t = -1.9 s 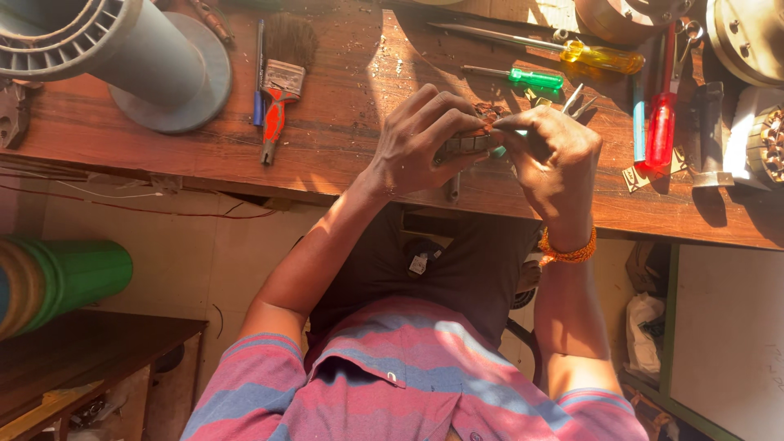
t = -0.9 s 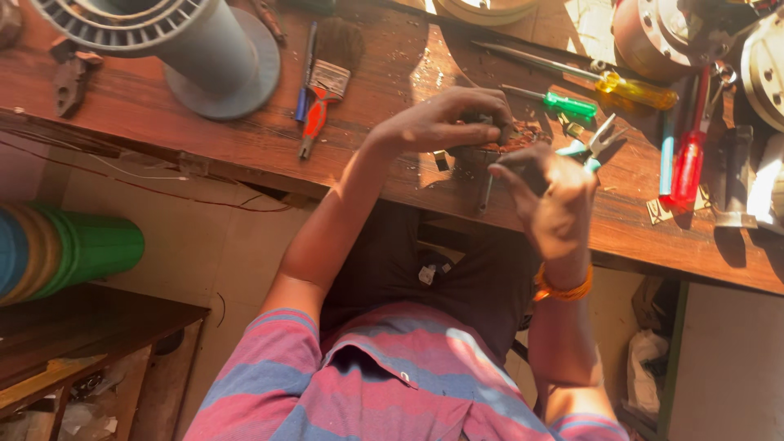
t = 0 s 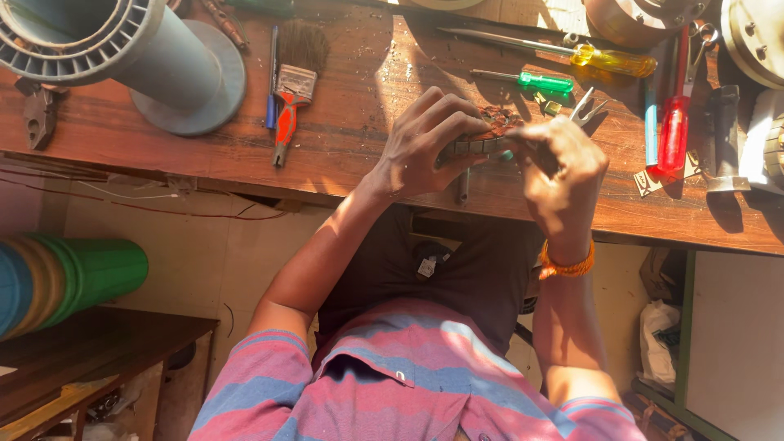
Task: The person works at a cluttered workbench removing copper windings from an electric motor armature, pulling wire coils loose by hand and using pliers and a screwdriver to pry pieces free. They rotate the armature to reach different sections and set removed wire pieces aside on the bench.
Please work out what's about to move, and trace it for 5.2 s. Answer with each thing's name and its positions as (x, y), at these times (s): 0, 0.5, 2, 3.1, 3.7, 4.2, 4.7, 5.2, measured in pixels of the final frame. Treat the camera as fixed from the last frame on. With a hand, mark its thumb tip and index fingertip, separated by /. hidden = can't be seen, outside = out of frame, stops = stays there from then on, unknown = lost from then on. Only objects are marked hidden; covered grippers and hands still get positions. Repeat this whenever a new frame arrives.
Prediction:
left hand: (482, 159)/(484, 127) (498, 117)/(495, 79) (489, 158)/(488, 124) (465, 167)/(476, 115) (482, 158)/(475, 123) (493, 147)/(470, 109) (469, 128)/(478, 128) (487, 175)/(492, 121)
right hand: (513, 144)/(518, 134) (489, 91)/(509, 81) (515, 131)/(519, 123) (473, 166)/(482, 165) (522, 153)/(535, 145) (480, 97)/(493, 91) (471, 146)/(482, 134) (484, 172)/(490, 175)

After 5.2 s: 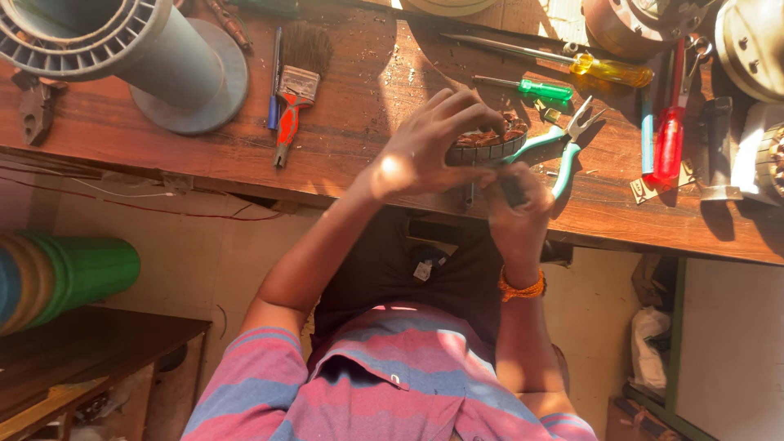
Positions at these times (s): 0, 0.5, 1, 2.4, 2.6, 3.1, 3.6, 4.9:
left hand: (488, 179)/(495, 126) (494, 167)/(494, 133) (495, 126)/(484, 91) (493, 165)/(496, 129) (497, 167)/(499, 132) (495, 159)/(492, 117) (475, 137)/(480, 135) (495, 161)/(498, 132)
right hand: (485, 177)/(491, 179) (517, 148)/(528, 140) (493, 105)/(503, 100) (529, 158)/(538, 150) (526, 155)/(527, 138) (497, 115)/(507, 105) (480, 149)/(492, 137) (519, 131)/(523, 122)

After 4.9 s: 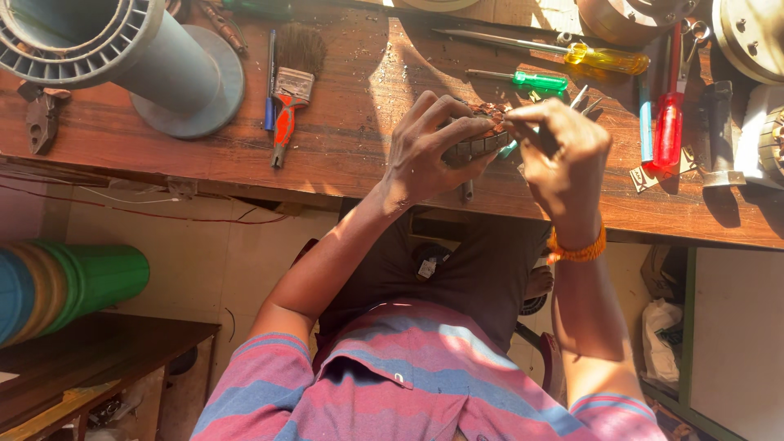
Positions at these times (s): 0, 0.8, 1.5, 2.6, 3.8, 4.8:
left hand: (489, 153)/(490, 124) (467, 128)/(474, 130) (497, 153)/(491, 122) (492, 160)/(477, 132) (484, 167)/(490, 127) (489, 120)/(500, 105)
right hand: (511, 123)/(515, 113) (473, 139)/(488, 124) (517, 156)/(518, 153) (488, 116)/(487, 100) (497, 168)/(500, 175) (488, 92)/(503, 81)

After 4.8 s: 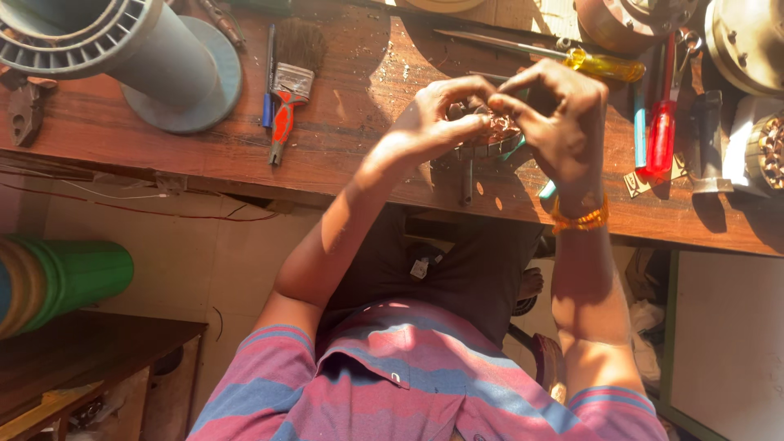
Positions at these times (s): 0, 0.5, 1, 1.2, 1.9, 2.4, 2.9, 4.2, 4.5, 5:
left hand: (492, 123)/(502, 108) (468, 134)/(476, 129) (490, 162)/(494, 133) (490, 160)/(489, 132) (483, 120)/(469, 72) (460, 135)/(473, 122) (489, 176)/(494, 121) (463, 133)/(471, 131) (457, 137)/(475, 131) (465, 177)/(476, 99)
right hand: (492, 95)/(508, 84) (472, 173)/(478, 166) (521, 162)/(525, 157) (545, 148)/(548, 143) (484, 98)/(495, 90) (476, 160)/(487, 146) (489, 185)/(491, 185) (478, 143)/(492, 131) (484, 163)/(493, 159) (482, 177)/(485, 171)

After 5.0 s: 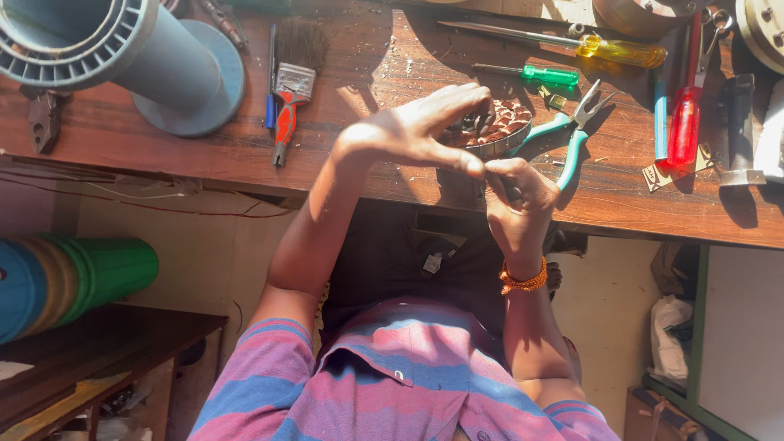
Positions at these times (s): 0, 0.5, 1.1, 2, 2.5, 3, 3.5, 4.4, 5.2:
green-handled screwdriver: (538, 74) (538, 74) (538, 74) (607, 145) (570, 152) (567, 148) (555, 166) (546, 139) (540, 153)
left hand: (470, 175)/(481, 93) (496, 167)/(494, 117) (466, 190)/(474, 98) (482, 184)/(491, 108) (476, 171)/(484, 131) (478, 176)/(486, 134) (484, 173)/(499, 131) (481, 174)/(493, 129) (480, 181)/(493, 131)
right hand: (487, 174)/(490, 168) (498, 169)/(496, 170) (587, 83)/(590, 83) (631, 164)/(683, 159) (606, 185)/(664, 167) (592, 181)/(646, 164) (521, 185)/(553, 163) (513, 148)/(521, 142) (506, 147)/(522, 136)

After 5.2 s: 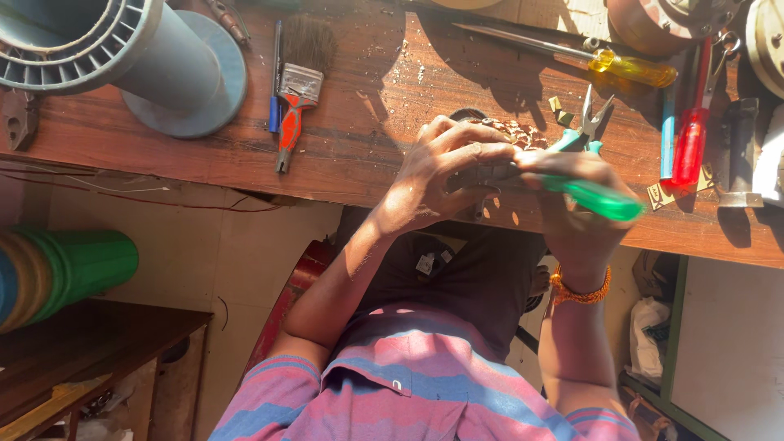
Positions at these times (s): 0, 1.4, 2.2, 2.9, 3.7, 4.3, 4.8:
green-handled screwdriver: (581, 191) (563, 235) (577, 212) (585, 196) (580, 212) (622, 186) (602, 182)
left hand: (495, 199)/(513, 151) (513, 183)/(519, 152) (516, 184)/(519, 152) (499, 193)/(516, 150) (503, 187)/(513, 150) (506, 193)/(519, 130) (501, 195)/(518, 136)
right hand: (528, 170)/(546, 161) (519, 200)/(533, 197) (531, 187)/(537, 184) (544, 192)/(534, 174) (541, 187)/(537, 184) (568, 172)/(572, 171) (551, 168)/(553, 161)

